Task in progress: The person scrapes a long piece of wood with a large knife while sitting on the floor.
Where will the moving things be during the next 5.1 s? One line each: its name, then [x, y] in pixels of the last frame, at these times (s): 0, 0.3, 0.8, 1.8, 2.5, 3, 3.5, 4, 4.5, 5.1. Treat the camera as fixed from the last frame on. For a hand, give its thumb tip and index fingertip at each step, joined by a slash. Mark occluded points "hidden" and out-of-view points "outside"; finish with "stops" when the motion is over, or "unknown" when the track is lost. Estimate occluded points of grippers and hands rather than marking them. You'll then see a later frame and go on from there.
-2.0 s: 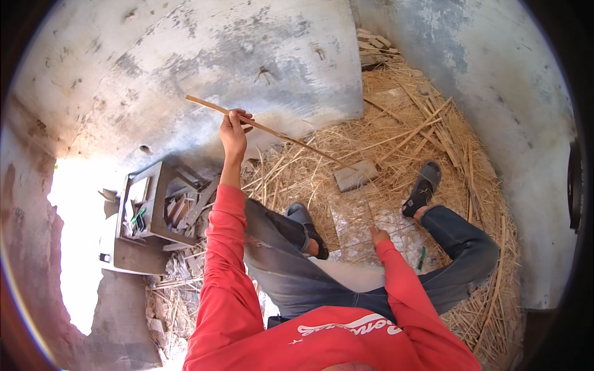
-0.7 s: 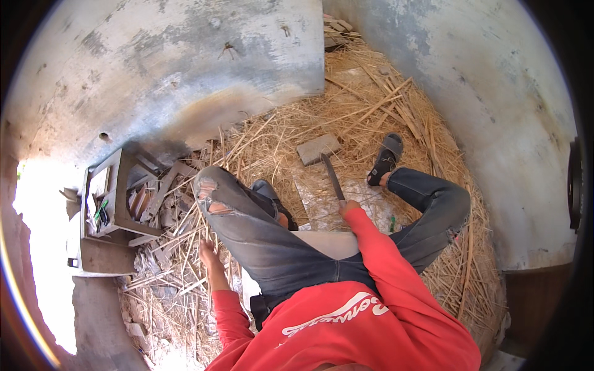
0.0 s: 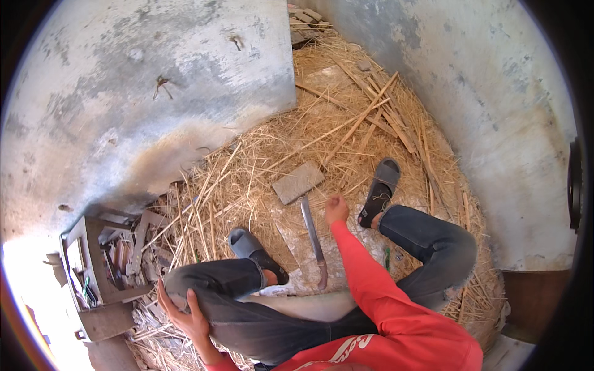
large knife: [314, 241] [314, 241] [314, 241] [314, 241] [314, 241] [314, 241] [314, 241] [314, 241] [314, 241] [324, 234]
long narrow bamboo strip: [360, 121] [360, 121] [353, 117] [347, 178] stops
wide bamboo slat: [379, 105] [379, 105] [379, 105] [384, 113] [403, 94] [515, 74] [446, 57] [207, 126] [183, 146] [173, 151]
left hand: [190, 291]/[159, 281] [191, 282]/[163, 271] [188, 284]/[160, 274] [183, 278]/[158, 272] [183, 281]/[157, 277] [183, 288]/[158, 281] [246, 293]/[182, 239] [191, 201]/[183, 171] [161, 176]/[156, 166] [148, 172]/[144, 153]
right hand: [329, 200]/[332, 198] [332, 161]/[338, 164] [318, 154]/[320, 157] [414, 155]/[409, 159] [449, 115]/[452, 122] unknown

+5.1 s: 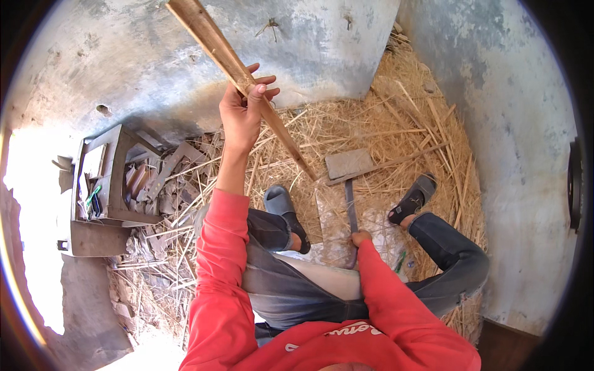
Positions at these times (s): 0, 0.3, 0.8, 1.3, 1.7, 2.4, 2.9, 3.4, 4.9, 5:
large knife: [353, 218] [371, 210] [547, 285] hidden [493, 349] hidden [554, 148] hidden [484, 155] [504, 157]
wide bamboo slat: [251, 91] [268, 89] [335, 103] [326, 110] [332, 108] [401, 50] [459, 105] [445, 98] [442, 140] [436, 125]
left hand: [264, 83]/[256, 69] [287, 85]/[281, 68] [351, 107]/[350, 95] [346, 114]/[346, 106] [350, 116]/[347, 104] [411, 50]/[408, 43] [371, 145]/[356, 114] [437, 115]/[427, 111] [463, 37]/[455, 9] [447, 67]/[447, 27]
right hand: [350, 237]/[356, 233] [382, 224]/[383, 214] [486, 240]/[521, 174] [454, 294]/[508, 217] [435, 275]/[468, 192] unknown

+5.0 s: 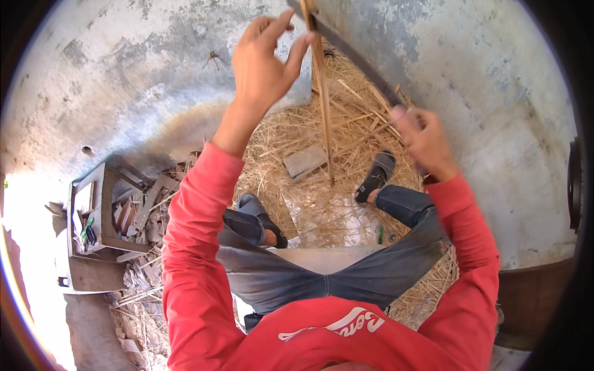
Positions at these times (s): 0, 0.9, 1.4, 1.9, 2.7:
large knife: [367, 72] [432, 37] [372, 81] [507, 91] [380, 69]
wide bamboo slat: [322, 83] [330, 76] [313, 78] [311, 57] [330, 69]
left hand: [302, 40]/[291, 15] [198, 145]/[190, 133] stops
right hand: [398, 113]/[409, 133] [440, 37]/[435, 55] [389, 101]/[394, 127] [491, 30]/[479, 49] [382, 93]/[382, 101]

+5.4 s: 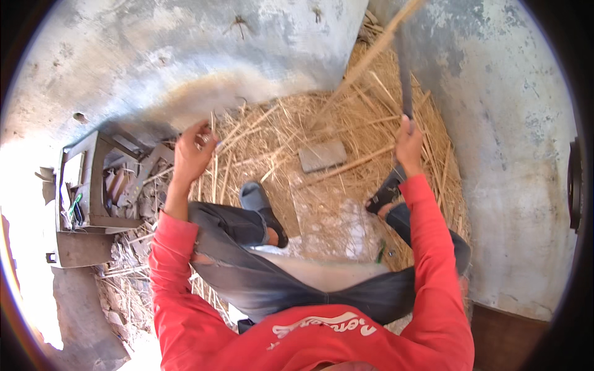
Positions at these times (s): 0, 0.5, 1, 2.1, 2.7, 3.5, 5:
large knife: [407, 93] [388, 88] [367, 84] [338, 133] [354, 173] [354, 136] [354, 159]
wide bamboo slat: [362, 65] [350, 58] [336, 51] [301, 61] [352, 87] [345, 71] [363, 65]
split bamboo strip: hidden hidden hidden [303, 45] [361, 80] [348, 59] [381, 66]
left hand: [215, 138]/[207, 121] [215, 140]/[206, 122] [211, 145]/[202, 127] [289, 10]/[283, 12] [373, 25]/[355, 18] [364, 9]/outside outside

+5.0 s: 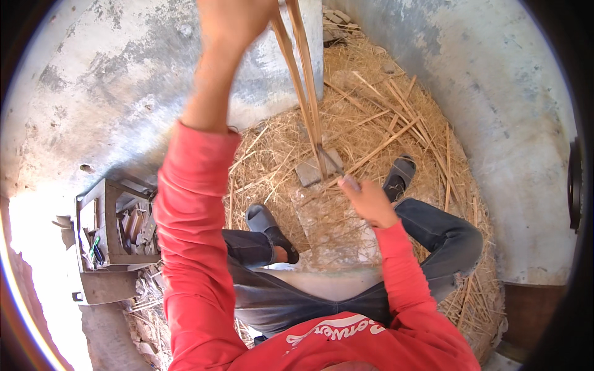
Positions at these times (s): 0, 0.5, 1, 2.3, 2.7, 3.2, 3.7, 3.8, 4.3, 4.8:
large knife: [334, 165] [338, 155] [339, 161] [306, 195] [369, 112] [345, 178] [345, 159] [335, 175] [331, 218] [341, 199]
wide bamboo slat: [295, 74] [316, 62] [332, 73] [232, 111] [230, 129] [219, 152] [199, 127] [181, 131] [143, 132] [231, 98]
split bamboo strip: [307, 70] [328, 61] [346, 76] [328, 129] stops
left hand: outside outside [293, 44]/[236, 27] [194, 78]/[216, 83] [190, 98]/[220, 100] [181, 132]/[215, 133] [101, 82]/[161, 63] [67, 87]/[124, 52] [38, 130]/[81, 76] [205, 86]/[243, 88]
right hand: [341, 182]/[357, 201] [344, 170]/[351, 183] [341, 189]/[349, 202] [299, 230]/[305, 230] [366, 167]/[347, 188] [349, 205]/[340, 226] [352, 193]/[343, 216] [342, 205]/[339, 226] [334, 228]/[340, 244] [341, 218]/[346, 234]

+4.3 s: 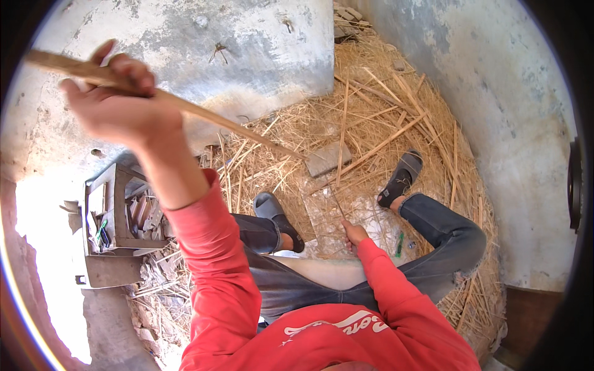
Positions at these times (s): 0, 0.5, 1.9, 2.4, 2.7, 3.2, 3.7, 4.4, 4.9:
large knife: [340, 209] [351, 189] [339, 171] [432, 104] [335, 134] [338, 189] [323, 180] [339, 184] [328, 181]
wide bamboo slat: [172, 100] [252, 80] [264, 62] [264, 64] [274, 69] [266, 53] [263, 57] [257, 59] [271, 56]
left hand: [70, 89]/[118, 45] [229, 68]/[264, 73] [237, 35]/[263, 57] [231, 31]/[256, 61] [237, 29]/[263, 59] [236, 31]/[263, 59] [230, 34]/[256, 62] [232, 32]/[255, 60] [246, 23]/[264, 52]
right hand: [342, 219]/[347, 235] [350, 207]/[354, 223] [345, 193]/[337, 206] [384, 152]/[359, 164] [353, 163]/[345, 188] [344, 195]/[338, 213] [342, 188]/[334, 205] [344, 192]/[339, 207] [335, 193]/[331, 211]

